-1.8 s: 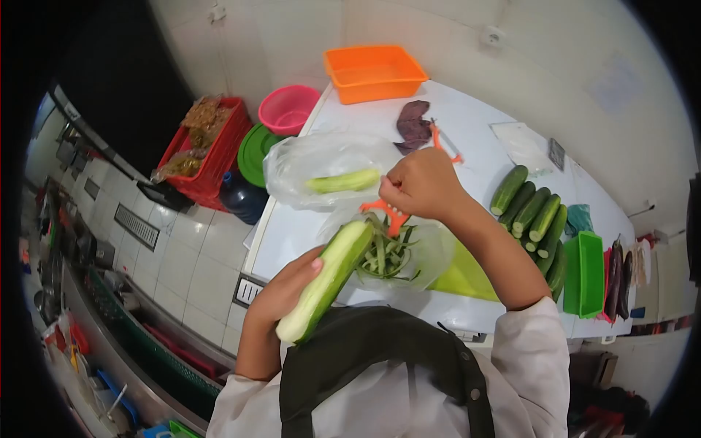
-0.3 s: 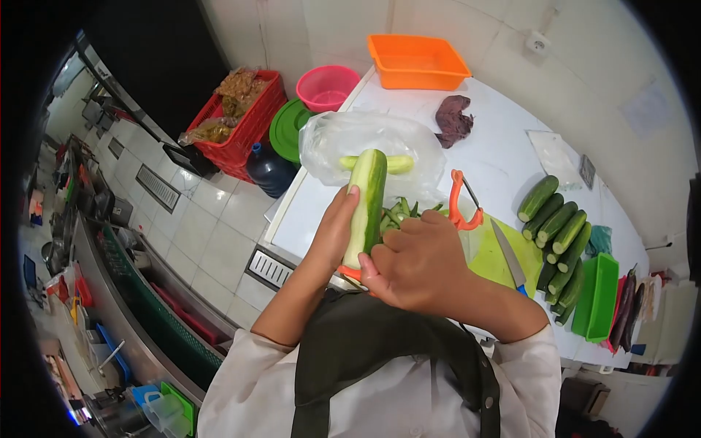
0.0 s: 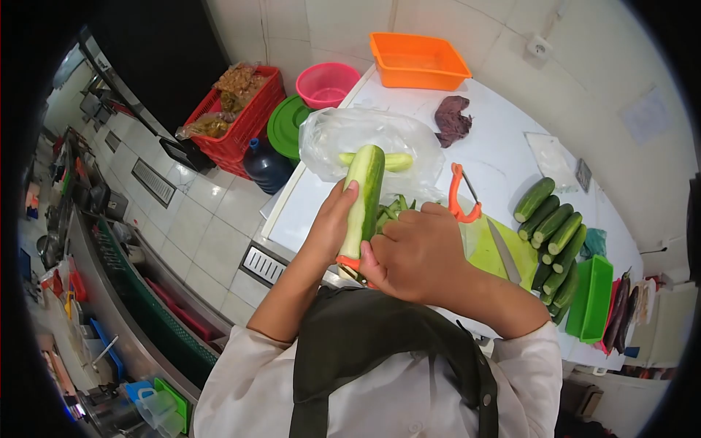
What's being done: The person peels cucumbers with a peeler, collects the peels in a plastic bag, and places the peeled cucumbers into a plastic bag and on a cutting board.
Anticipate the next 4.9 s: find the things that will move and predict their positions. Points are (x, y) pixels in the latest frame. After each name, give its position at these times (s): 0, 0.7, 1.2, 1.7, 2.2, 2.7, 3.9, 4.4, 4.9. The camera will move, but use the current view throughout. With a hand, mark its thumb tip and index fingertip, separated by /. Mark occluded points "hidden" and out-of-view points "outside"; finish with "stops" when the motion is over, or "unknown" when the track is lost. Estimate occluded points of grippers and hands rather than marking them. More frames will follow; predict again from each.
orange double-ended peeler: (410, 235) (470, 157) (459, 183) (454, 197) (444, 236) (405, 235) (444, 179) (468, 212) (402, 237)
large peeled cucumber: (361, 204) (356, 248) (379, 221) (364, 229) (348, 213) (358, 205) (384, 226) (337, 208) (356, 209)
left hand: (349, 182)/(369, 182) (351, 214)/(367, 210) (384, 204)/(382, 186) (371, 213)/(367, 194) (339, 188)/(363, 197) (344, 182)/(369, 196) (378, 199)/(389, 203) (326, 184)/(353, 190) (346, 185)/(368, 196)
right hand: (373, 249)/(396, 261) (440, 148)/(457, 163) (434, 178)/(439, 169) (435, 194)/(441, 189) (425, 231)/(439, 244) (362, 257)/(386, 264) (419, 181)/(426, 162) (447, 230)/(452, 213) (359, 260)/(381, 264)

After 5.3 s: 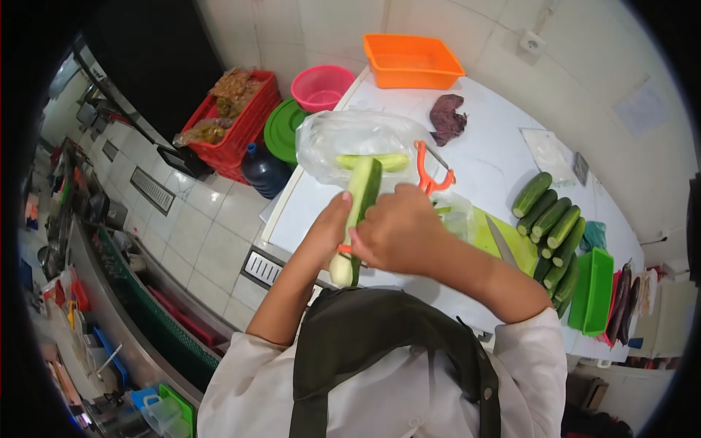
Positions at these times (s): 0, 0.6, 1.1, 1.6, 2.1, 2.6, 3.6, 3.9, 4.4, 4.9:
orange double-ended peeler: (398, 214) (449, 169) (451, 201) (412, 230) (389, 214) (458, 151) (468, 198) (430, 244) (402, 237) (446, 146)
large peeled cucumber: (357, 219) (358, 230) (342, 216) (353, 215) (353, 220) (347, 248) (347, 213) (367, 219) (355, 215) (351, 250)
left hand: (346, 191)/(364, 196) (350, 199)/(368, 208) (343, 195)/(347, 200) (338, 186)/(366, 196) (338, 191)/(368, 201) (342, 217)/(360, 229) (335, 190)/(364, 200) (355, 192)/(379, 206) (337, 189)/(368, 204) (349, 221)/(364, 243)
right hand: (358, 236)/(382, 241) (431, 164)/(423, 165) (438, 215)/(449, 204) (375, 236)/(400, 248) (354, 234)/(378, 241) (423, 138)/(448, 158) (448, 209)/(462, 196) (388, 251)/(412, 256) (363, 260)/(387, 265) (415, 146)/(435, 158)

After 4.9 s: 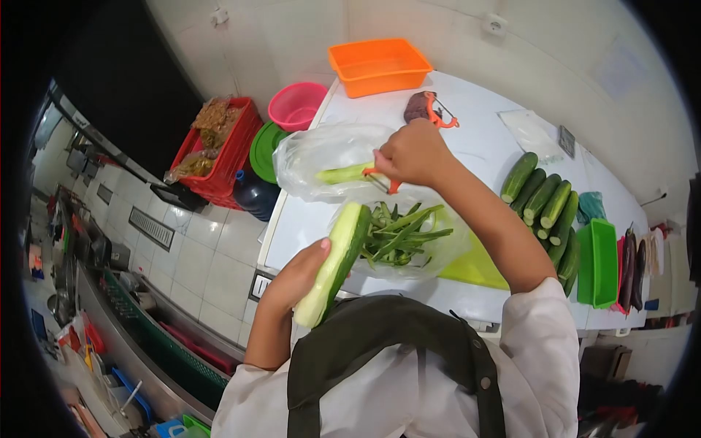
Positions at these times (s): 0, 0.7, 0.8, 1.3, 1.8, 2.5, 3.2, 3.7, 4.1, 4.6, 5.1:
orange double-ended peeler: (411, 148) (415, 181) (420, 199) (370, 246) (350, 238) (411, 180) (408, 201) (369, 249) (369, 211) (421, 171) (420, 199)
large peeled cucumber: (333, 264) (335, 235) (326, 231) (329, 229) (324, 231) (336, 246) (327, 232) (332, 231) (327, 250) (334, 250) (320, 240)
left hand: (326, 237)/(346, 255) (328, 213)/(346, 219) (315, 210)/(339, 217) (313, 208)/(339, 217) (308, 209)/(329, 207) (329, 222)/(349, 218) (313, 209)/(341, 214) (318, 212)/(341, 212) (321, 226)/(337, 230) (327, 229)/(345, 230) (312, 219)/(333, 227)
right hand: (379, 154)/(403, 162) (405, 200)/(415, 190) (412, 221)/(423, 204) (334, 266)/(359, 266) (324, 258)/(347, 259) (386, 188)/(384, 179) (399, 214)/(405, 205) (335, 271)/(359, 274) (338, 227)/(361, 233) (397, 168)/(396, 168) (411, 207)/(419, 199)

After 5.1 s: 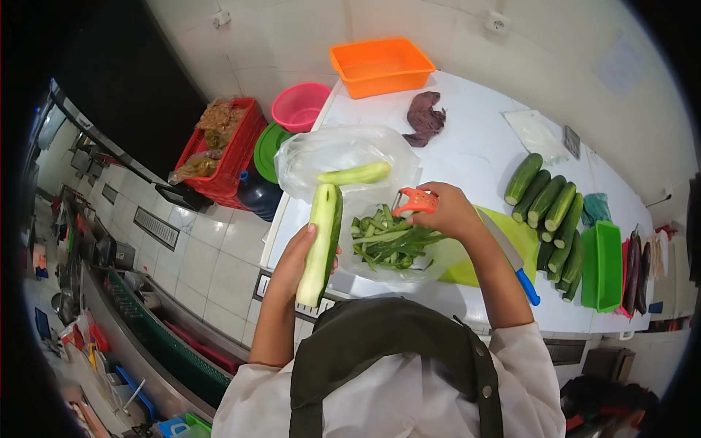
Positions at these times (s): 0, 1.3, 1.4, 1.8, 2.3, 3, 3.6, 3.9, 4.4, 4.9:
orange double-ended peeler: (422, 203) (442, 205) (449, 205) (449, 215) (406, 257) (410, 203) (460, 178) (417, 227) (442, 183) (405, 240)
large peeled cucumber: (320, 244) (360, 221) (356, 220) (352, 223) (359, 230) (344, 273) (345, 246) (356, 254) (344, 276) (361, 250)
left hand: (312, 223)/(333, 230) (387, 229)/(359, 201) (381, 228)/(353, 201) (350, 202)/(365, 207) (346, 204)/(370, 215) (347, 239)/(365, 252) (339, 218)/(365, 229) (355, 224)/(374, 233) (347, 248)/(367, 251) (354, 222)/(367, 213)
right hand: (412, 210)/(421, 202) (407, 202)/(422, 214) (415, 200)/(429, 213) (431, 196)/(446, 217) (370, 273)/(388, 277) (385, 209)/(403, 213) (433, 172)/(446, 184) (385, 232)/(407, 238) (419, 183)/(431, 190) (374, 249)/(391, 256)

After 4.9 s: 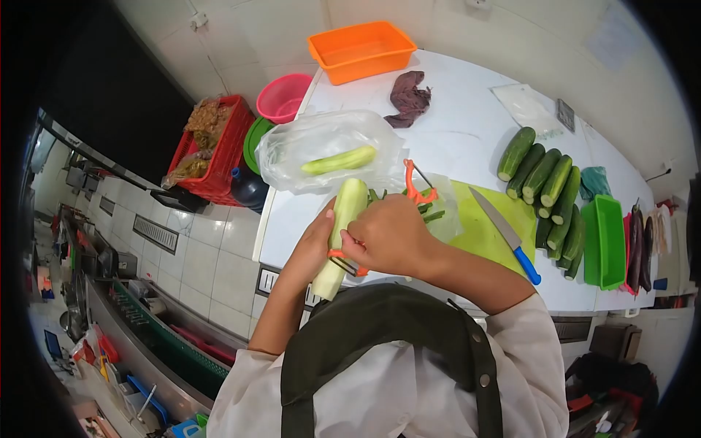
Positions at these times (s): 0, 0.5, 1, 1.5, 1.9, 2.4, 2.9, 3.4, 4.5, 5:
orange double-ended peeler: (383, 224) (450, 174) (493, 195) (520, 224) (514, 234) (460, 242) (514, 291) (547, 293) (544, 321) (546, 327)
large peeled cucumber: (341, 238) (332, 247) (313, 110) (344, 142) (335, 150) (335, 150) (341, 147) (345, 144) (410, 165) (416, 203)
left hand: (330, 209)/(346, 198) (327, 218)/(340, 209) (331, 131)/(313, 90) (349, 152)/(346, 130) (297, 136)/(296, 121) (392, 252)/(410, 244) (336, 150)/(326, 143) (347, 155)/(326, 147) (421, 153)/(409, 149) (413, 220)/(399, 188)
right hand: (351, 236)/(370, 242) (421, 171)/(438, 184) (477, 184)/(490, 204) (523, 212)/(523, 231) (509, 225)/(510, 210) (447, 231)/(460, 217) (506, 276)/(516, 264) (544, 282)/(553, 273) (544, 309)/(553, 299) (544, 315)/(551, 307)

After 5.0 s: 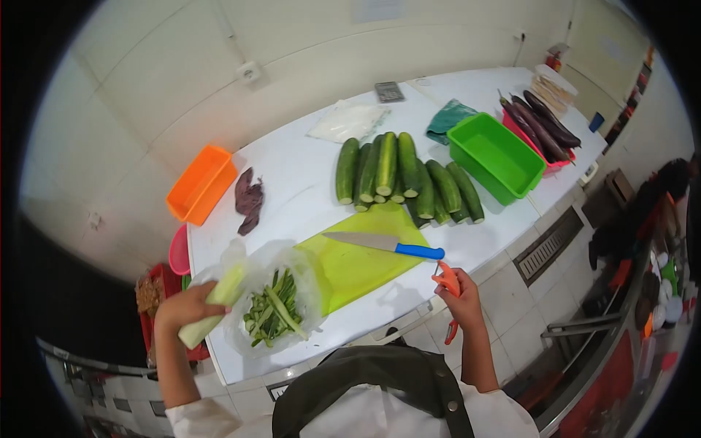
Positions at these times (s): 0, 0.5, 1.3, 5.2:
orange double-ended peeler: (451, 296) (451, 283) (457, 274) (227, 238)
large peeled cucumber: (214, 304) (326, 273) (396, 228) (396, 228)
left hand: (227, 312)/(221, 295) (321, 249)/(345, 258) (331, 175)/(318, 169) (187, 292)/(180, 285)
right hand: (439, 288)/(441, 276) (437, 278)/(442, 265) (446, 267)/(451, 255) (216, 220)/(215, 223)

